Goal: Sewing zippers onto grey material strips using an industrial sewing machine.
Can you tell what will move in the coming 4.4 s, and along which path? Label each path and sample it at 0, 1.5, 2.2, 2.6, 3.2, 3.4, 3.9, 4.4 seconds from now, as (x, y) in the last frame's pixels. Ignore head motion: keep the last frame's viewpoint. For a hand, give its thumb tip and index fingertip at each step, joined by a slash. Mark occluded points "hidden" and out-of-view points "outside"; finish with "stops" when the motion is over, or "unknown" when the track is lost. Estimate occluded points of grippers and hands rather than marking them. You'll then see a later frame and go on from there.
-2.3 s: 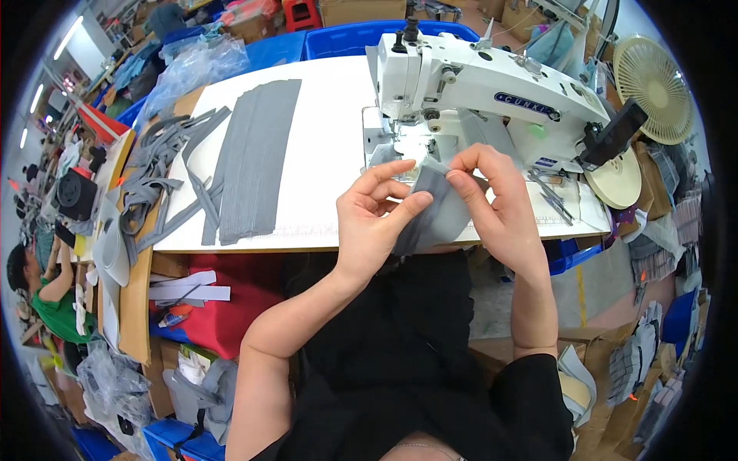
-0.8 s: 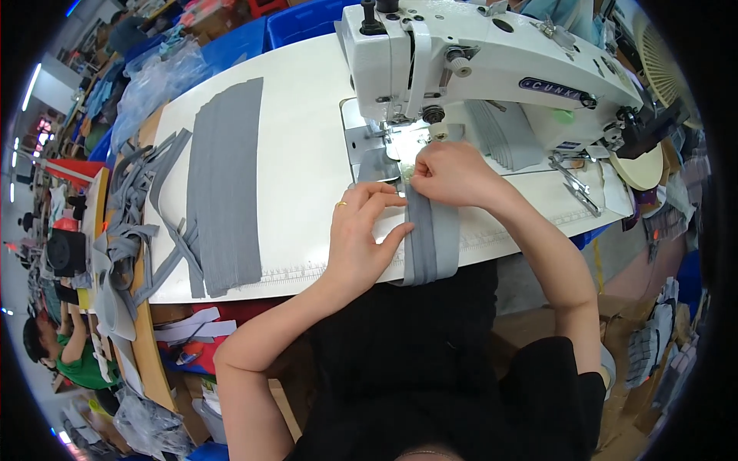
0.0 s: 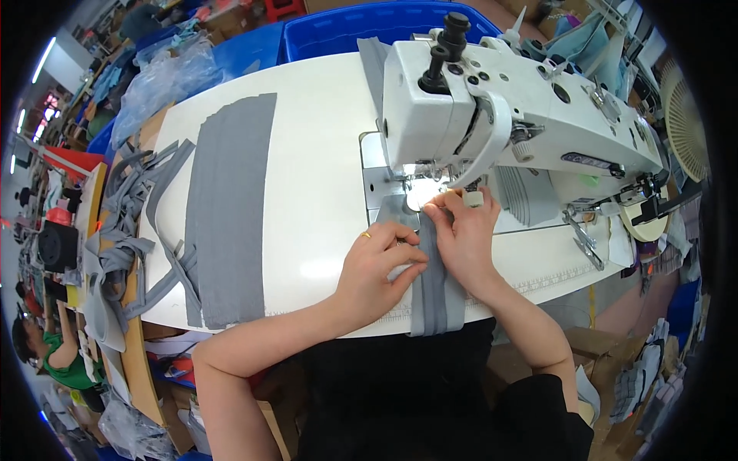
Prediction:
grey zipper with light grey panel: (436, 288) (443, 282) (447, 283) (464, 270) (439, 285) stops
grey fabric strip with white backing: (173, 347) (173, 347) (173, 347) (173, 347) (173, 347) (195, 356) (207, 375) (241, 395)
grey zipper panel with sewn strip: (372, 71) (374, 91) (379, 68) hidden hidden hidden hidden hidden
left hand: (418, 271)/(418, 263) (376, 177)/(385, 158) (392, 108)/(397, 95) (305, 84)/(287, 70) (216, 358)/(223, 362) (222, 340)/(234, 344) (275, 354)/(280, 358) (318, 378)/(322, 374)
right hand: (431, 208)/(434, 206) (421, 181)/(437, 183) (424, 193)/(435, 182) (435, 166)/(450, 166) (393, 445)/(382, 427) outside outside (328, 367)/(295, 357)

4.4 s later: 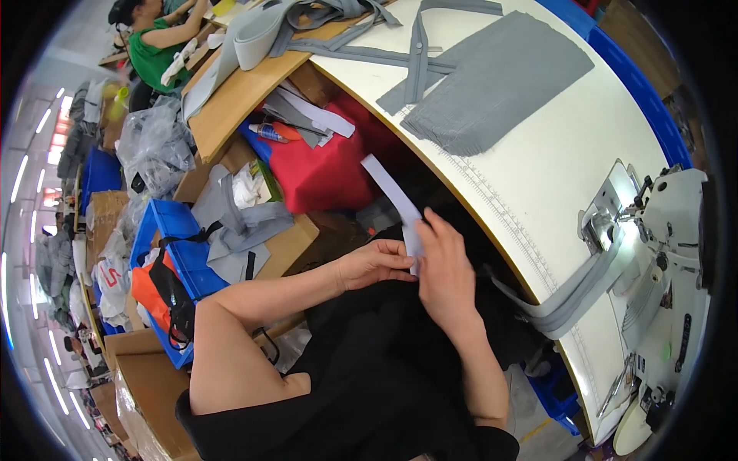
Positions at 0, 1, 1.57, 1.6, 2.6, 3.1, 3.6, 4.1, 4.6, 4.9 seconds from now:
grey fabric strip with white backing: (398, 202) (453, 261) (573, 307) (575, 306) (599, 344) (598, 290) (622, 276) (615, 276) (625, 286) (628, 278)
left hand: (408, 258)/(413, 259) (438, 152)/(472, 163) (577, 243)/(582, 254) (579, 244)/(583, 255) (603, 300)/(592, 318) (596, 226)/(598, 212) (606, 238)/(601, 235) (605, 222)/(603, 217) (585, 240)/(598, 236) (581, 238)/(599, 233)
right hand: (432, 260)/(427, 225) (464, 327)/(465, 319) (556, 278)/(569, 274) (558, 278)/(571, 275) (550, 352)/(583, 343) (589, 271)/(590, 263) (607, 253)/(610, 256) (593, 259)/(597, 256) (592, 265)/(597, 267) (590, 251)/(601, 259)

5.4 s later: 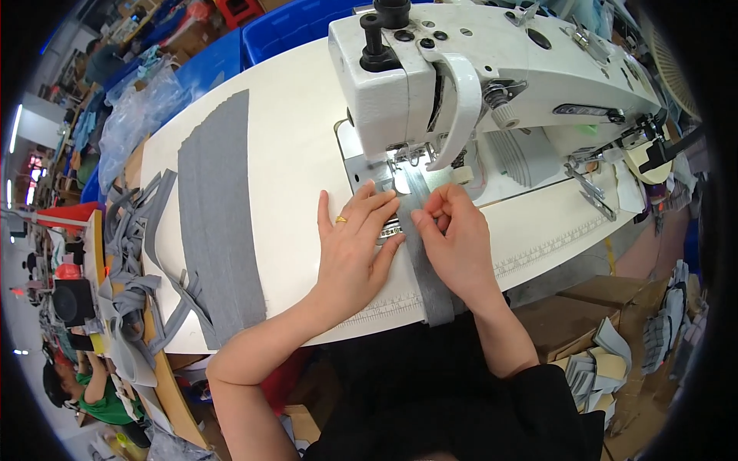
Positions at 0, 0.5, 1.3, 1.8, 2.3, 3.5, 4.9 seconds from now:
grey zipper with light grey panel: (445, 282) (445, 282) (472, 271) (470, 272) (471, 273) (469, 276) (458, 301)
grey fabric strip with white backing: (422, 263) (424, 264) (425, 264) (422, 265) (423, 265) (423, 265) (385, 301)
left hand: (397, 239)/(398, 203) (394, 228)/(392, 197) (384, 182)/(371, 172) (379, 174)/(370, 163) (406, 227)/(386, 194) (415, 231)/(387, 189) (364, 315)/(385, 306)
right hand: (418, 216)/(430, 207) (416, 206)/(429, 205) (419, 222)/(417, 206) (419, 220)/(412, 202) (420, 219)/(412, 201) (420, 213)/(419, 200) (433, 335)/(446, 340)

